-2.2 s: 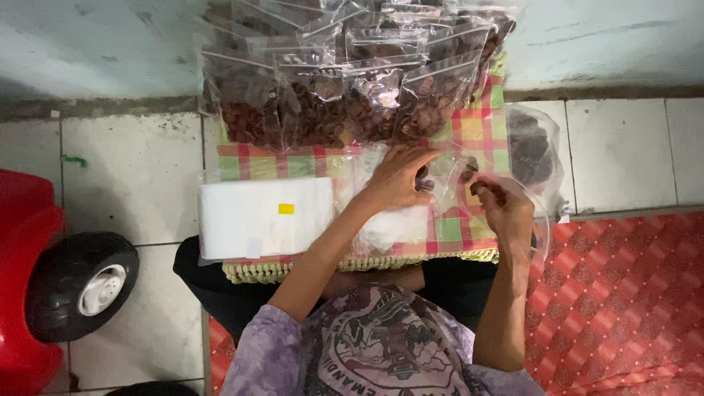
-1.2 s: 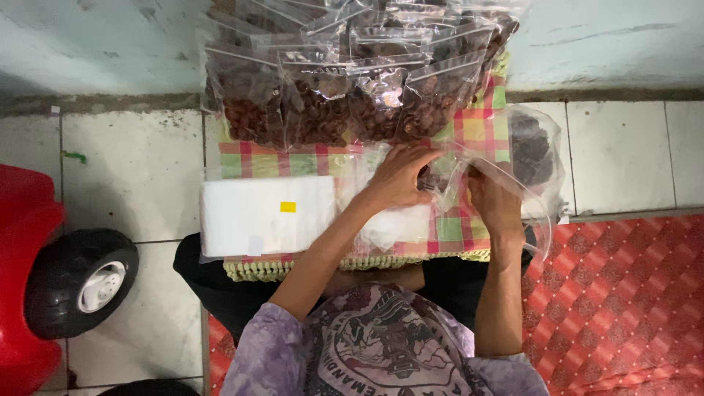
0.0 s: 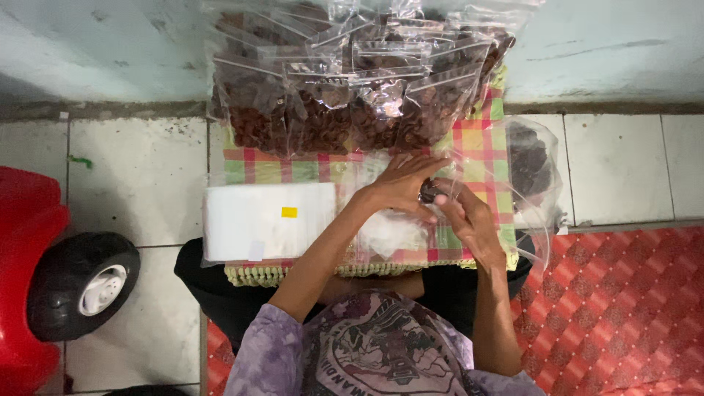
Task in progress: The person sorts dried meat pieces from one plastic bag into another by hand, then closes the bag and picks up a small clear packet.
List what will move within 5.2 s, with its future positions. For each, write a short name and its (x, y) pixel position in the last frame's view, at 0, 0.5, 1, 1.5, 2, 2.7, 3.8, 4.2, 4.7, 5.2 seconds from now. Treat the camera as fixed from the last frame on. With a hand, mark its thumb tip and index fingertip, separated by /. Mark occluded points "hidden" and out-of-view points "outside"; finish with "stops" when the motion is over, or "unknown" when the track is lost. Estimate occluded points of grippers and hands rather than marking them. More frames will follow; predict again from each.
small clear plastic bag: (427, 191) (427, 189) (425, 200) (413, 224) (413, 224) (412, 225) (403, 228) stops
left hand: (441, 225)/(452, 159) (392, 184)/(364, 156) (400, 213)/(404, 187) (406, 241)/(411, 216) (408, 253)/(414, 234) (407, 234)/(401, 244) (400, 224)/(381, 206) (391, 220)/(388, 211) (394, 211)/(390, 216) (397, 202)/(375, 210)
right hand: (440, 195)/(438, 181) (474, 194)/(460, 190) (472, 206)/(471, 181) (442, 242)/(419, 238) (434, 248)/(412, 223) (425, 244)/(409, 216) (428, 245)/(418, 222) (433, 237)/(421, 219) (435, 236)/(421, 222) (425, 247)/(408, 229)

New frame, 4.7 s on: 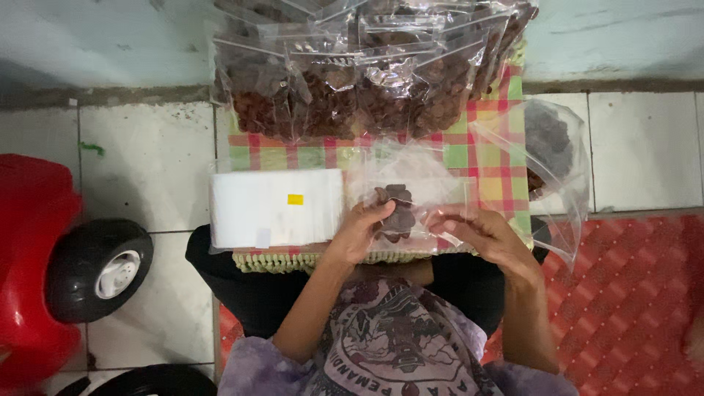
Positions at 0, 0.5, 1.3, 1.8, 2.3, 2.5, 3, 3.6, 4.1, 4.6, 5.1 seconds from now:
left hand: (402, 199)/(398, 204) (405, 191)/(382, 198) (394, 200)/(392, 205) (376, 194)/(400, 191) (392, 218)/(405, 187) (405, 235)/(411, 188) (384, 214)/(402, 183) (375, 204)/(383, 199) (381, 206)/(382, 204) (398, 205)/(393, 220) (386, 205)/(367, 173)
right hand: (445, 226)/(431, 211) (433, 238)/(416, 218) (423, 242)/(409, 223) (421, 240)/(410, 229) (417, 244)/(414, 236) (418, 250)/(422, 240) (418, 238)/(417, 234) (441, 213)/(426, 202) (441, 225)/(433, 187) (441, 226)/(429, 206) (449, 220)/(437, 184)

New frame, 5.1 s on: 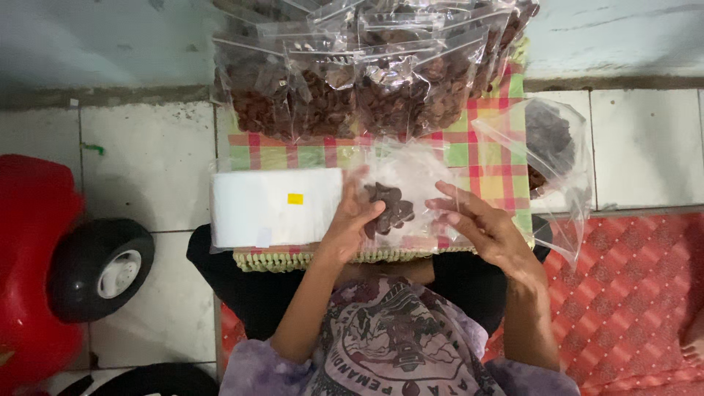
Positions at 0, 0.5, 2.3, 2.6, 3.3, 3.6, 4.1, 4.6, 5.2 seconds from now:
small clear plastic bag: (405, 209) (408, 206) (405, 183) stops
handful of dried meat pieces: hidden hidden hidden hidden hidden hidden hidden (550, 128) (524, 142)
left hand: (386, 203)/(367, 171) (425, 241)/(428, 164) (413, 194)/(395, 154) (413, 191)/(393, 151) stops
right hand: (449, 219)/(438, 183) (436, 217)/(425, 186) (548, 132)/(559, 141) (569, 124)/(559, 124) (564, 122)/(567, 125) (564, 120)/(566, 124) (555, 122)/(559, 125) (540, 125)/(539, 123) (502, 140)/(515, 138)

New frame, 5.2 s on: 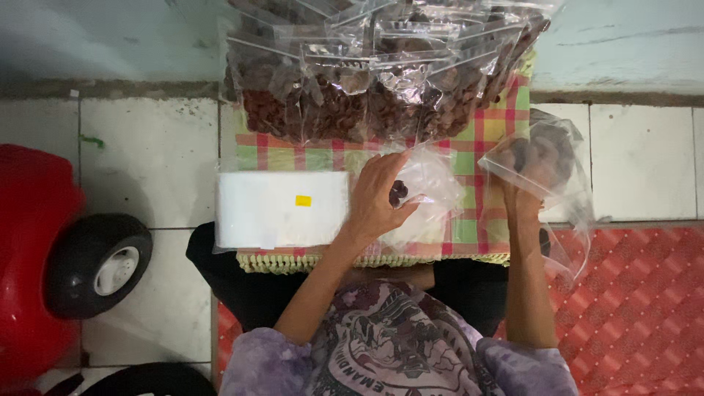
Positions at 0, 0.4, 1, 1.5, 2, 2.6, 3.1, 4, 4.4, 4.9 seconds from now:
small clear plastic bag: (416, 189) (417, 190) (418, 191) (424, 190) (434, 187) (435, 185) (429, 185) stops
handful of dried meat pieces: (528, 152) (503, 161) (509, 159) (504, 159) (503, 152) (503, 159) (505, 165) (500, 176) stops
left hand: (424, 198)/(408, 154) (425, 198)/(408, 155) (424, 198)/(408, 154) (427, 209)/(433, 159) (437, 204)/(459, 161) (449, 198)/(460, 136) (446, 198)/(455, 140) (452, 201)/(451, 144) stops
right hand: (507, 149)/(519, 148) (481, 165)/(490, 156) (495, 176)/(501, 150) (490, 170)/(490, 141) (488, 148)/(488, 133) (483, 154)/(484, 140) (499, 167)/(501, 147) (500, 184)/(506, 179) (509, 181)/(516, 190) (501, 177)/(506, 183)

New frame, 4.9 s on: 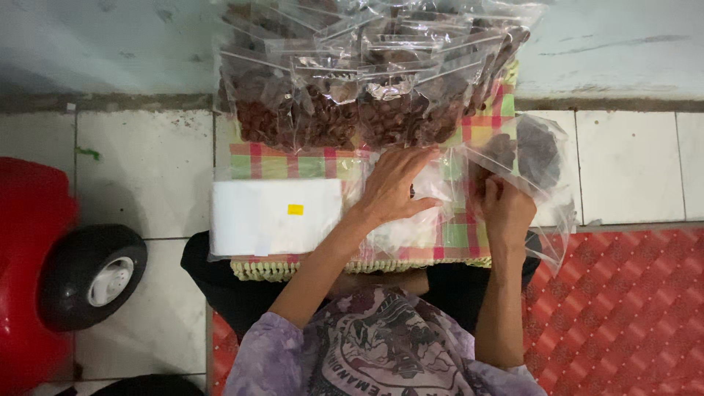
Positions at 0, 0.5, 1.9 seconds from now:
handful of dried meat pieces: (488, 181) (492, 189) (478, 193)
right hand: (490, 181)/(495, 187) (488, 212)/(505, 188) (467, 197)/(472, 170)

